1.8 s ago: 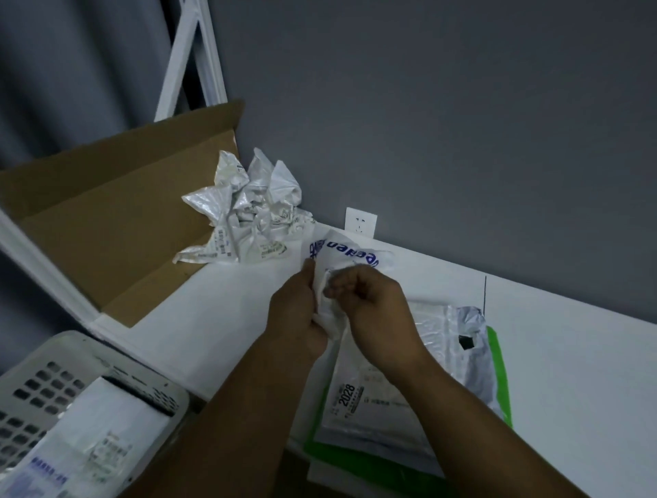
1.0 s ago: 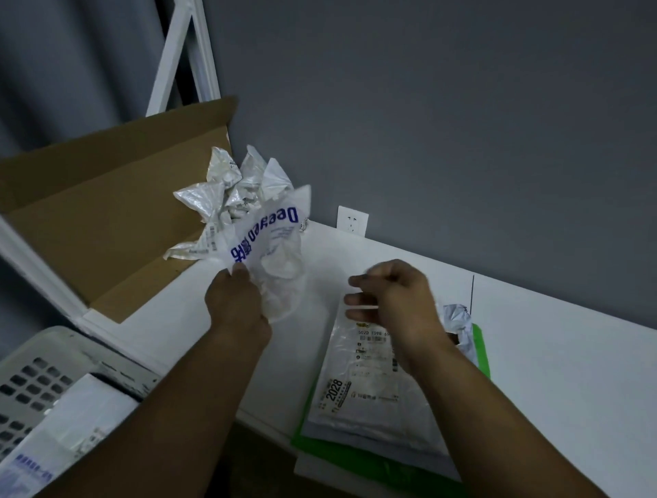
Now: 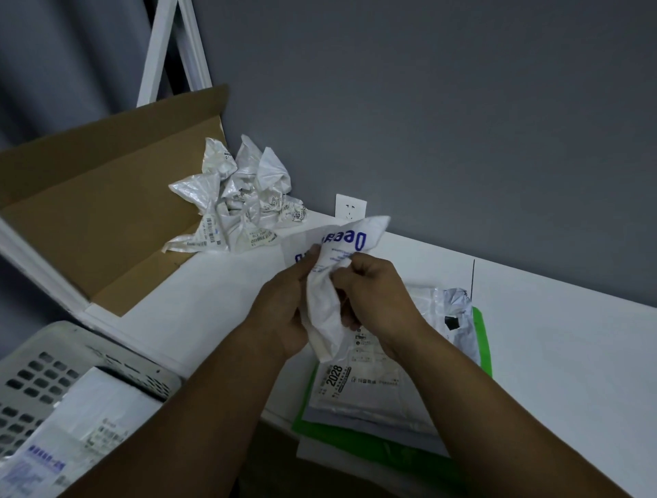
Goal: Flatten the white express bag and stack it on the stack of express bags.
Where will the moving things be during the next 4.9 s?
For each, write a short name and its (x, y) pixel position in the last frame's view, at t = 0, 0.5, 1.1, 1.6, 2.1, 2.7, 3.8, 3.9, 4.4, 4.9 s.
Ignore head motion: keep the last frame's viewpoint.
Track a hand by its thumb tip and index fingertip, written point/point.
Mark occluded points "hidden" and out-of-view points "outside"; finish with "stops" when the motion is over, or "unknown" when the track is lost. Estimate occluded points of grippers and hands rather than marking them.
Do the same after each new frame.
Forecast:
white Deeyeo express bag: (326, 279) (321, 268) (367, 306) (378, 322) (379, 330) (381, 331) (380, 327) (380, 328) (384, 328) (355, 329)
stack of white, grey and green express bags: (392, 378) (392, 378) (392, 378) (392, 378) (392, 378) (392, 378) (392, 378) (392, 378) (391, 389) (343, 427)
left hand: (319, 253)/(336, 263) (292, 247)/(288, 252) (324, 254)/(327, 281) (331, 311)/(327, 292) (341, 318)/(341, 296) (352, 326)/(343, 302) (366, 311)/(361, 317) (368, 308)/(363, 311) (363, 301)/(363, 303) (328, 298)/(330, 294)
right hand: (334, 272)/(331, 288) (379, 262)/(374, 273) (401, 262)/(400, 288) (418, 301)/(434, 298) (349, 325)/(359, 294) (349, 330)/(362, 297) (363, 318)/(374, 292) (369, 305)/(384, 286) (357, 269)/(380, 286) (322, 267)/(360, 274)

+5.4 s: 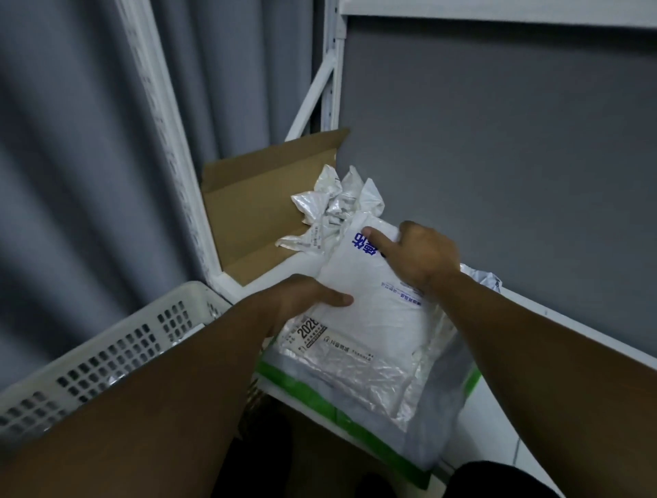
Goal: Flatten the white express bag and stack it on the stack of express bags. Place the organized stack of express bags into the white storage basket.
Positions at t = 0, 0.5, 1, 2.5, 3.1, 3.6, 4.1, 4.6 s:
white Deeyeo express bag: (372, 293) (287, 274) (176, 294) (178, 358) (179, 364) (178, 363) (181, 366) (191, 353)
stack of white, grey and green express bags: (370, 359) (276, 347) (159, 347) (166, 390) (170, 402) (171, 400) (173, 403) (179, 369)
left hand: (356, 302)/(350, 297) (259, 294)/(252, 285) (156, 297)/(138, 298) (146, 362)/(140, 342) (171, 413)/(154, 364) (166, 401)/(149, 363) (178, 419)/(168, 367) (196, 346)/(185, 308)
right hand: (367, 230)/(400, 244) (296, 239)/(315, 251) (195, 275)/(214, 281) (196, 340)/(214, 326) (193, 397)/(189, 359) (195, 396)/(190, 358) (198, 404)/(192, 369) (198, 359)/(198, 325)

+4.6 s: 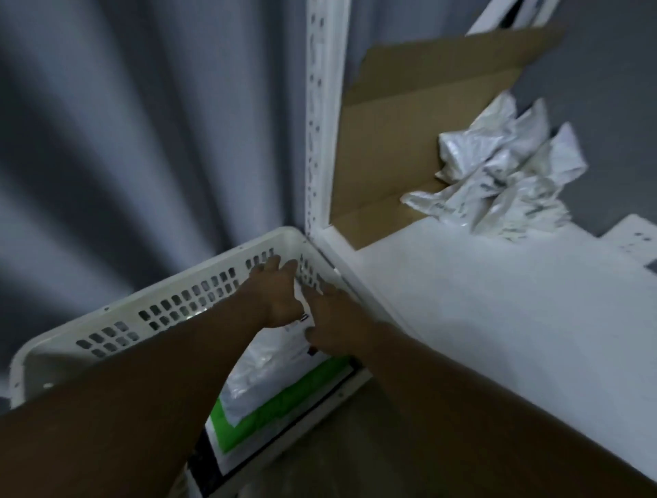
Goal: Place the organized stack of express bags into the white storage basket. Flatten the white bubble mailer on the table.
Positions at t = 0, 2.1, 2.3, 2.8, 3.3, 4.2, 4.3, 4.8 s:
white bubble mailer with barcode label: (452, 201) (467, 232) (499, 244) (548, 273) (558, 296) (570, 331) (568, 329) (563, 367)
left hand: (300, 313)/(290, 259) (480, 253)/(481, 235) (512, 256)/(499, 253) (556, 289)/(585, 281) (545, 287)/(550, 299) (565, 262)/(555, 297) (558, 262)/(537, 284) (528, 321)/(512, 321)
right hand: (300, 331)/(302, 285) (516, 261)/(499, 268) (544, 281)/(543, 305) (572, 292)/(567, 298) (642, 307)/(646, 319) outside/(631, 316) outside/(647, 327) (633, 332)/(651, 324)

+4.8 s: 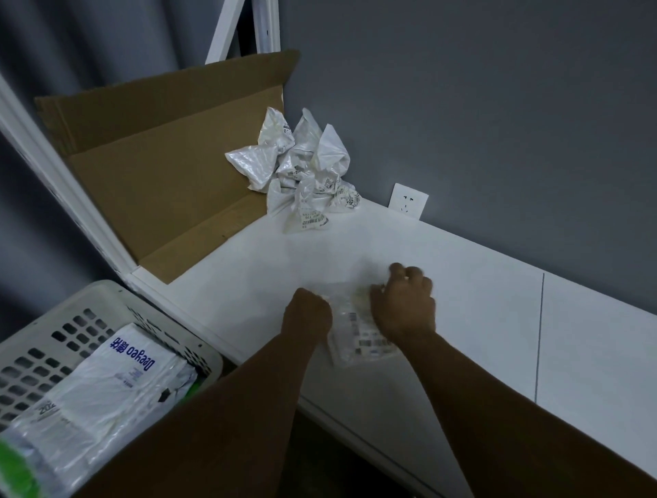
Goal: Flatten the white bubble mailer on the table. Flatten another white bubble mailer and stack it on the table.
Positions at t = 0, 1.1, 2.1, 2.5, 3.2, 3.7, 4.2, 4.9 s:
white bubble mailer with 4003 label: (307, 207) (307, 207) (307, 207) (301, 218) (315, 250) (333, 259) (337, 250) (346, 261)
left hand: (313, 300)/(310, 302) (323, 305)/(325, 301) (284, 263)/(290, 255) (279, 256)/(285, 253) (287, 253)/(299, 252) (316, 248)/(325, 240) (307, 233)/(309, 232) (297, 235)/(307, 246)
right hand: (375, 281)/(392, 270) (330, 324)/(335, 288) (296, 246)/(300, 213) (301, 234)/(302, 223) (320, 250)/(303, 255) (332, 247)/(325, 262) (357, 238)/(360, 248) (402, 235)/(400, 230)

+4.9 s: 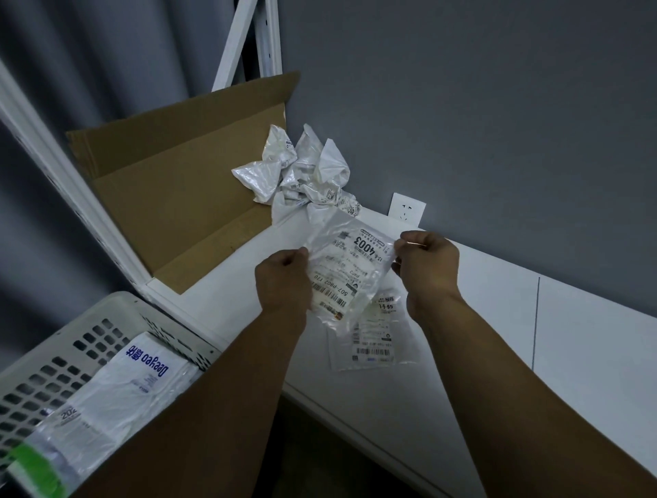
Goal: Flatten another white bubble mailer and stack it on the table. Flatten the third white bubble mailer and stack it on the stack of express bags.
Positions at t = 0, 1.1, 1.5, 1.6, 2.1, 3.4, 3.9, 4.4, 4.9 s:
white bubble mailer with 4003 label: (347, 269) (378, 319) (368, 327) (363, 328) (371, 332) (377, 337) stops
plain white bubble mailer: (333, 165) (333, 165) (333, 165) (333, 165) (333, 165) (333, 165) (328, 165) (327, 182) (319, 218)
bunch of crumpled white mailers: (286, 175) (286, 175) (286, 175) (286, 175) (286, 175) (286, 175) (299, 174) (295, 187) (278, 226)
left hand: (301, 247)/(310, 257) (331, 301)/(336, 308) (330, 311)/(324, 310) (331, 311)/(324, 310) (328, 316)/(327, 313) (294, 177)/(273, 145) (316, 158)/(298, 152) (300, 178)/(299, 178) (287, 214)/(287, 209)
right hand: (398, 245)/(396, 240) (404, 275)/(409, 289) (387, 302)/(402, 293) (361, 302)/(367, 285) (338, 319)/(346, 302) (321, 203)/(356, 178) (320, 163)/(338, 176) (324, 198)/(328, 199) (321, 230)/(323, 229)

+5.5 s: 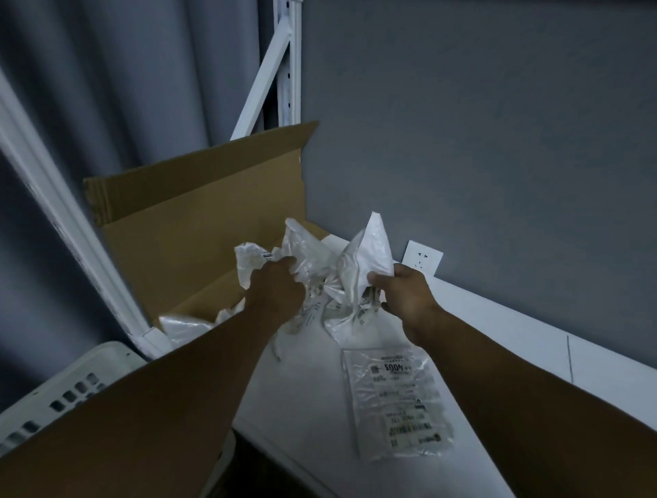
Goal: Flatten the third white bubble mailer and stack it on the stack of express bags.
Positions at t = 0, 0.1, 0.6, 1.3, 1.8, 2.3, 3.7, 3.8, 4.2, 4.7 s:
plain white bubble mailer: (366, 262) (368, 265) (358, 251) (364, 263) (346, 322) (383, 324) (373, 303) (375, 310) (383, 309) (357, 309)
bunch of crumpled white mailers: (282, 282) (282, 286) (263, 298) (260, 314) stops
left hand: (296, 285)/(293, 259) (298, 294)/(293, 267) (312, 301)/(298, 263) (315, 324)/(290, 287) (335, 298)/(339, 301) (364, 306)/(363, 302) (345, 298)/(348, 296) (352, 305)/(353, 304) (369, 300)/(371, 304) (324, 289)/(318, 300)
right hand: (371, 277)/(371, 275) (373, 279)/(374, 280) (362, 257)/(362, 267) (374, 278)/(373, 279) (365, 330)/(374, 298) (401, 332)/(390, 343) (390, 341)/(374, 338) (388, 343)/(374, 344) (393, 336)/(379, 339) (435, 326)/(430, 338)

